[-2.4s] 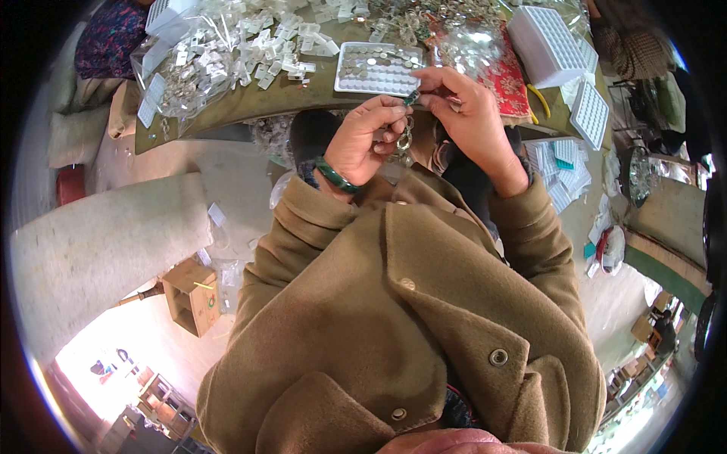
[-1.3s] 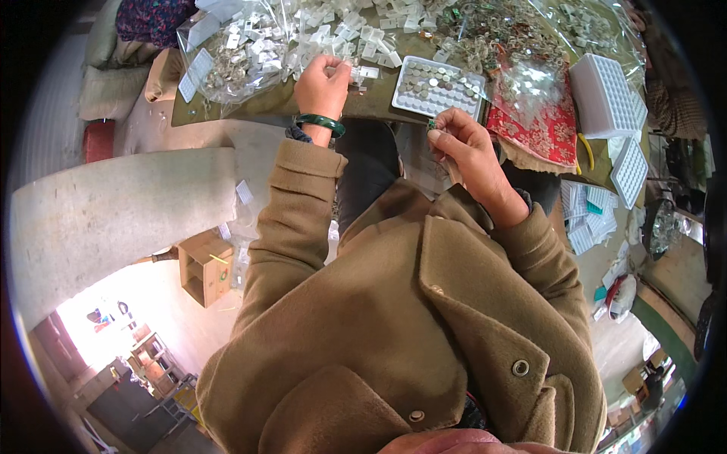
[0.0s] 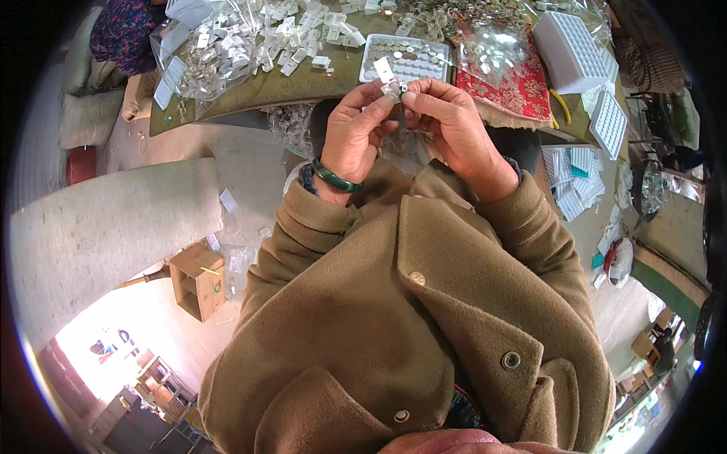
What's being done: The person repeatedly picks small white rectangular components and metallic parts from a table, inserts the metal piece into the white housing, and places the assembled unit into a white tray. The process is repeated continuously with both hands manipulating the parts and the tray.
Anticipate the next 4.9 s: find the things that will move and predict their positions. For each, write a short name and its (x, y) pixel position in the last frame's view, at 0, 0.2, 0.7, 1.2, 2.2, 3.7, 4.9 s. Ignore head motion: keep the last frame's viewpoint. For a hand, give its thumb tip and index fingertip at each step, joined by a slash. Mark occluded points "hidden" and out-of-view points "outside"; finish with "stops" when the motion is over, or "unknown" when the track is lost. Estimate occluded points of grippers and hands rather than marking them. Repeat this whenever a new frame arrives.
coiled LED wire with green circuit board: (409, 104) (411, 104) (403, 111) (398, 119) (401, 148) (406, 107) (397, 107)
small clear hinged battery case: (386, 76) (391, 78) (392, 78) (396, 81) (389, 92) (383, 84) (375, 82)
right hand: (411, 95)/(407, 95) (414, 95)/(410, 96) (401, 103)/(401, 101) (402, 101)/(402, 94) (416, 92)/(414, 95) (416, 58)/(409, 53) (399, 70)/(395, 64)

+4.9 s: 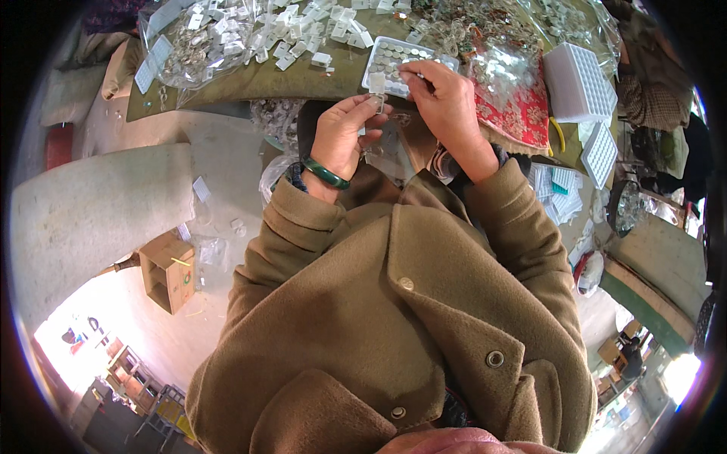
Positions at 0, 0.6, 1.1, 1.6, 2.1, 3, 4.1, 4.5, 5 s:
coiled LED wire with green circuit board: (396, 118) (396, 118) (401, 122) (407, 127) (411, 159) (418, 179) (447, 172) (451, 176) (460, 159)
small clear hinged battery case: (377, 89) (380, 88) (390, 90) (402, 95) (411, 115) (432, 138) (455, 133) (454, 135) (464, 119)
assembled white LED battery unit: hidden hidden hidden hidden (386, 149) (409, 159) (425, 159) (424, 162) (434, 147)
left hand: (373, 101)/(379, 99) (378, 102)/(387, 98) (385, 110)/(389, 96) (392, 109)/(402, 103) (394, 114)/(408, 118) (417, 124)/(431, 133) (448, 124)/(463, 137) (445, 129)/(460, 140) (450, 112)/(467, 121)
right hand: (406, 80)/(402, 73) (402, 90)/(397, 76) (403, 106)/(399, 97) (403, 95)/(400, 96) (417, 96)/(397, 99) (444, 150)/(443, 127) (530, 116)/(530, 108) (529, 115)/(532, 117) (526, 112)/(520, 112)

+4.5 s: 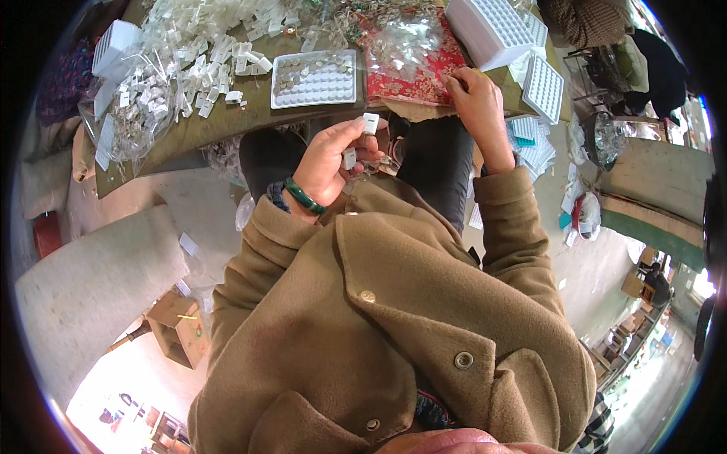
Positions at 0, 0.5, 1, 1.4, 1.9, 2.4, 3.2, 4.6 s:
coiled LED wire with green circuit board: (381, 162) (383, 143) (402, 129) (376, 131) (360, 144) (349, 150) (339, 125) hidden
small clear hinged battery case: (370, 123) (374, 104) (400, 86) (384, 94) (368, 102) (338, 120) hidden hidden
coiled LED wire with green circuit board: hidden hidden hidden hidden hidden (390, 58) (344, 76) (339, 110)
assembled white LED battery unit: (349, 158) (354, 140) (380, 125) hidden hidden hidden hidden hidden
left hand: (357, 119)/(380, 125) (356, 102)/(380, 104) (382, 83)/(401, 89) (374, 91)/(389, 97) (362, 99)/(368, 106) (338, 101)/(353, 107) (322, 80)/(330, 73) (335, 112)/(333, 112)
right hand: (448, 75)/(454, 77) (438, 72)/(432, 76) (414, 84)/(412, 80) (400, 92)/(397, 86) (385, 100)/(378, 91) (381, 56)/(399, 55) (363, 90)/(371, 91) (344, 100)/(345, 100)

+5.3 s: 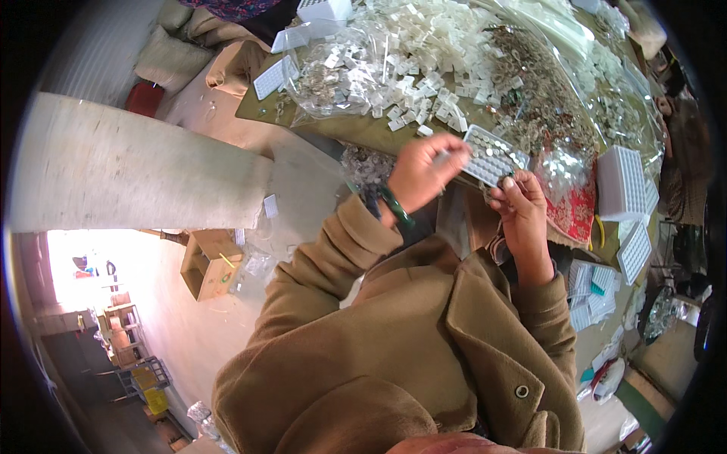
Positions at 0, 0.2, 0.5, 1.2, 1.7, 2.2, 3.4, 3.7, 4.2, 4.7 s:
coiled LED wire with green circuit board: (498, 193) (497, 194) (491, 193) (480, 195) (486, 203) (487, 203) (475, 197) (481, 200) (474, 192) (476, 203)
small clear hinged battery case: hidden hidden hidden (398, 119) (465, 195) (476, 167) (470, 177) (468, 178) (462, 175) (464, 183)
left hand: (464, 153)/(464, 151) (377, 57)/(376, 61) (375, 81)/(381, 77) (399, 123)/(397, 123) (465, 184)/(472, 188) (472, 186)/(472, 171) (469, 183)/(471, 179) (461, 178)/(470, 178) (453, 177)/(462, 179) (462, 195)/(469, 193)
right hand: (509, 180)/(512, 176) (506, 180)/(510, 180) (500, 183)/(504, 184) (481, 188)/(485, 190) (484, 197)/(487, 197) (492, 190)/(488, 189) (487, 196)/(483, 184) (490, 192)/(493, 186) (484, 195)/(485, 190) (501, 152)/(499, 146)

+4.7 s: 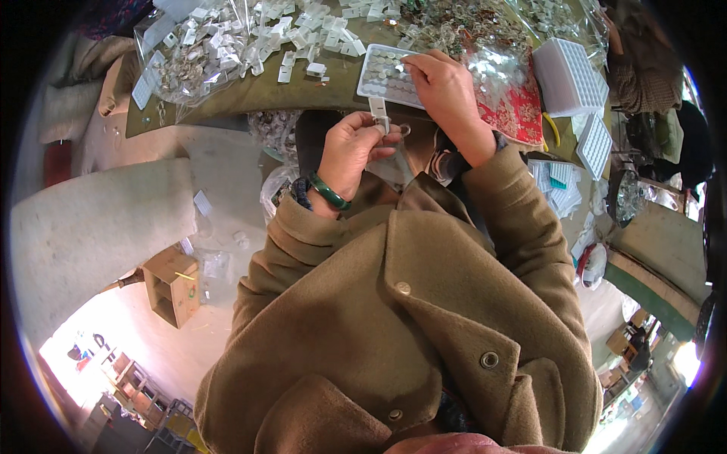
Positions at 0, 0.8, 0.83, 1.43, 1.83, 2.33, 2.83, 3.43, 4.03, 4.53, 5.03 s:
coiled LED wire with green circuit board: (399, 129) hidden hidden hidden hidden hidden (365, 112) (385, 122) (385, 121) (405, 130) (412, 148)
small clear hinged battery case: (378, 111) hidden hidden hidden hidden (329, 87) (349, 96) (370, 98) (378, 109) (395, 99) (407, 116)
left hand: (379, 125)/(388, 121) (375, 122)/(385, 124) (378, 121)/(385, 120) (389, 111)/(395, 102) (393, 106)/(399, 101) (334, 101)/(345, 102) (347, 108)/(355, 105) (366, 112)/(377, 109) (380, 118)/(386, 105) (384, 116)/(397, 108) (388, 120)/(401, 121)
right hand: (414, 66)/(409, 59) (402, 79)/(389, 69) (402, 79)/(395, 72) (394, 99)/(395, 89) (407, 99)/(400, 91) (384, 83)/(364, 70) (405, 96)/(391, 82) (398, 92)/(395, 86) (397, 112)/(389, 104) (396, 99)/(399, 103) (410, 103)/(389, 102)

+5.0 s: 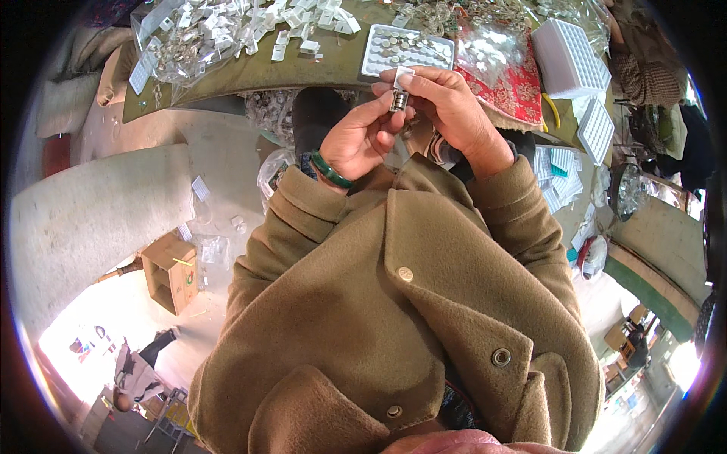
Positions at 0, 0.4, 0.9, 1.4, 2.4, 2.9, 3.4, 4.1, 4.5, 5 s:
coiled LED wire with green circuit board: (406, 123) (396, 118) (394, 120) (404, 126) (431, 145) hidden hidden (389, 105) (353, 107) (363, 116)
small clear hinged battery case: (401, 91) (391, 91) (401, 86) (416, 84) (452, 94) (458, 93) (437, 88) (396, 45) (354, 54) (378, 57)
left hand: (381, 95)/(394, 97) (372, 84)/(385, 90) (382, 84)/(396, 89) (396, 87)/(407, 94) (439, 97)/(443, 104) (443, 99)/(447, 105) (420, 92)/(431, 103) (381, 51)/(397, 60) (340, 64)/(360, 66) (357, 68)/(381, 73)
right hand: (403, 76)/(382, 76) (398, 101)/(381, 80) (407, 92)/(391, 73) (420, 91)/(402, 83) (452, 101)/(433, 91) (455, 100)/(436, 93) (433, 95)/(419, 85) (452, 75)/(441, 65) (414, 75)/(399, 63) (411, 56)/(402, 53)

